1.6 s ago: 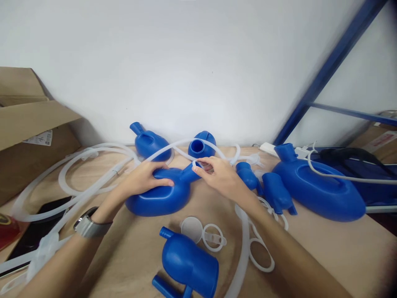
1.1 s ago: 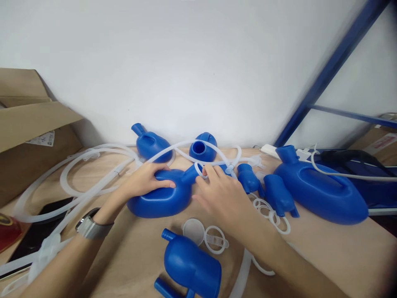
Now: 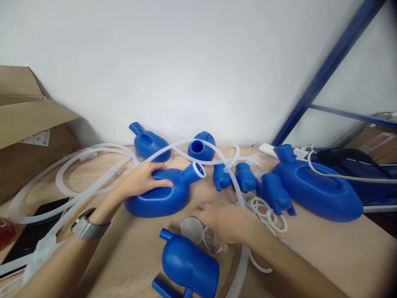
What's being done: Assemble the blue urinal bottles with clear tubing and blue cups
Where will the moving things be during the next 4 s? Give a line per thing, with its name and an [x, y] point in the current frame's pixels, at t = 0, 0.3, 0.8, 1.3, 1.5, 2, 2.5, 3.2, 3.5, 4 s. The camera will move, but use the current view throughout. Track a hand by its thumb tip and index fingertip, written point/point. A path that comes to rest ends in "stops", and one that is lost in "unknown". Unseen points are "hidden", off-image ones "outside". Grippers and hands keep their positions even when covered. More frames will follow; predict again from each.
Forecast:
blue cup with handle: [189, 265] [189, 265] [189, 265] [196, 261] [187, 220] [180, 183] [179, 184] [181, 178] stops
white cup ring: [212, 241] [213, 241] [214, 243] [217, 220] [218, 210] [221, 185] [203, 182] [210, 172] [212, 170] [213, 170]
translucent lid with strap: [192, 230] [192, 230] [192, 230] [209, 216] [217, 210] [223, 202] stops
left hand: [174, 182]/[168, 175] [174, 181]/[169, 174] [189, 244]/[195, 214] [189, 293]/[203, 243] [188, 248]/[192, 208] [184, 195]/[183, 178] [184, 200]/[186, 172] [178, 197]/[179, 158] [179, 191]/[181, 160] [183, 193]/[183, 162]
right hand: [217, 251]/[195, 225] [217, 240]/[191, 218] [211, 246]/[190, 216] unknown

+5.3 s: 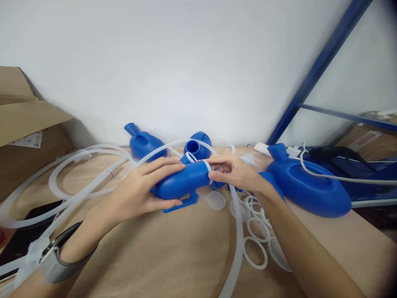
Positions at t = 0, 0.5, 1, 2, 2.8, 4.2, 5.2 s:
blue cup with handle: [182, 182] [185, 180] [164, 172] [167, 167] [177, 171] [169, 178] [180, 182]
white cup ring: [208, 171] [208, 173] [190, 165] [194, 158] [203, 161] [202, 170] [209, 169]
translucent lid with strap: [216, 200] [216, 200] [212, 197] [199, 150] [207, 159] [206, 169] [213, 168]
left hand: [181, 202]/[187, 167] [176, 195]/[186, 171] [162, 184]/[166, 157] [168, 181]/[168, 152] [170, 189]/[177, 157] [169, 195]/[172, 159] [172, 198]/[179, 169]
right hand: [205, 176]/[193, 166] [198, 153]/[205, 186] [209, 203]/[202, 198] [206, 149]/[213, 154] [209, 167]/[196, 144] [203, 185]/[194, 149] [210, 183]/[196, 150]

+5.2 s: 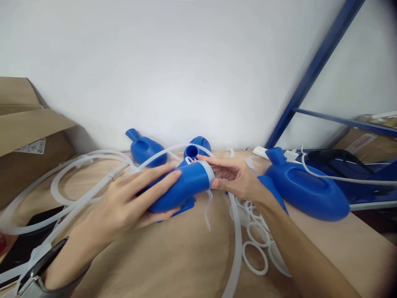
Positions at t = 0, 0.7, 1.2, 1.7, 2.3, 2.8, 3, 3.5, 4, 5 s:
blue cup with handle: [180, 187] [185, 183] [181, 189] [176, 191] [176, 187] [173, 186] [175, 186] [166, 166] stops
white cup ring: [207, 174] [210, 175] [204, 177] [206, 174] [204, 174] [198, 170] [202, 169] [189, 148] [180, 142] [182, 141]
translucent lid with strap: [210, 174] [213, 175] [207, 178] [208, 174] [206, 173] [201, 170] [206, 169] [193, 148] [183, 142] [185, 140]
left hand: [173, 203]/[179, 174] [165, 200]/[185, 192] [172, 202]/[179, 182] [180, 203]/[178, 171] [183, 195]/[177, 172] [172, 180]/[177, 169] [178, 189]/[178, 169] [171, 175]/[161, 151] [171, 169]/[156, 148] [174, 175]/[157, 148]
right hand: [208, 187]/[195, 155] [210, 184]/[193, 162] [205, 195]/[188, 163] [207, 194]/[192, 157] [203, 192]/[190, 157] [197, 185]/[189, 153] [197, 179]/[191, 153] [201, 164]/[197, 146] [201, 165]/[198, 166] [199, 169]/[188, 163]

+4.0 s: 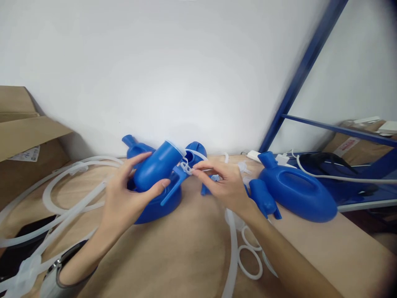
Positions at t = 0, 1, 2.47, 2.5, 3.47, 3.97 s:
blue cup with handle: [158, 169] [159, 170] [168, 185] [168, 185] [163, 176] [161, 172]
white cup ring: [174, 148] [176, 148] [195, 166] [195, 166] [185, 157] [181, 153]
translucent lid with strap: [177, 148] [178, 147] [198, 166] [198, 165] [202, 174] [184, 151]
left hand: [165, 175]/[151, 154] [168, 180]/[152, 154] [167, 200]/[167, 175] [166, 200]/[167, 176] unknown
right hand: [194, 170]/[191, 171] [192, 174]/[182, 168] [191, 196]/[189, 188] [191, 196]/[189, 188] [189, 192]/[187, 189] [185, 180]/[188, 178]

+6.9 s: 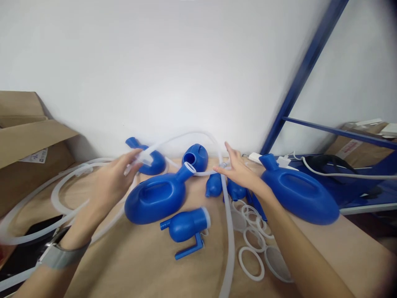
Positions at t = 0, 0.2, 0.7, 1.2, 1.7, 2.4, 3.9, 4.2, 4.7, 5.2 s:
white bottle neck ring: [190, 167] [190, 167] [190, 167] [189, 176] hidden hidden hidden hidden hidden hidden
clear tubing with cap: [226, 197] [231, 199] [230, 199] [224, 202] stops
left hand: [140, 162]/[141, 152] [159, 182]/[172, 175] [171, 183]/[162, 163] [165, 189]/[163, 177] stops
right hand: [213, 166]/[225, 142] [202, 176]/[207, 139] [207, 163]/[203, 162] [199, 170]/[193, 165] [189, 184]/[187, 168] [191, 186]/[185, 167] [187, 184]/[181, 168] [189, 186]/[178, 170] [189, 191]/[177, 175] [191, 190]/[182, 171]

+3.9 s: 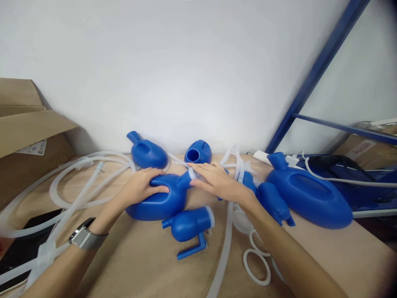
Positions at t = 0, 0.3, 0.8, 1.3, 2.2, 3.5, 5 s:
right hand: [191, 182]/[185, 165] [193, 183]/[182, 167] [193, 189]/[181, 172] [195, 188]/[186, 168] [195, 186]/[186, 169] [193, 183]/[188, 167] [188, 186]/[191, 170]

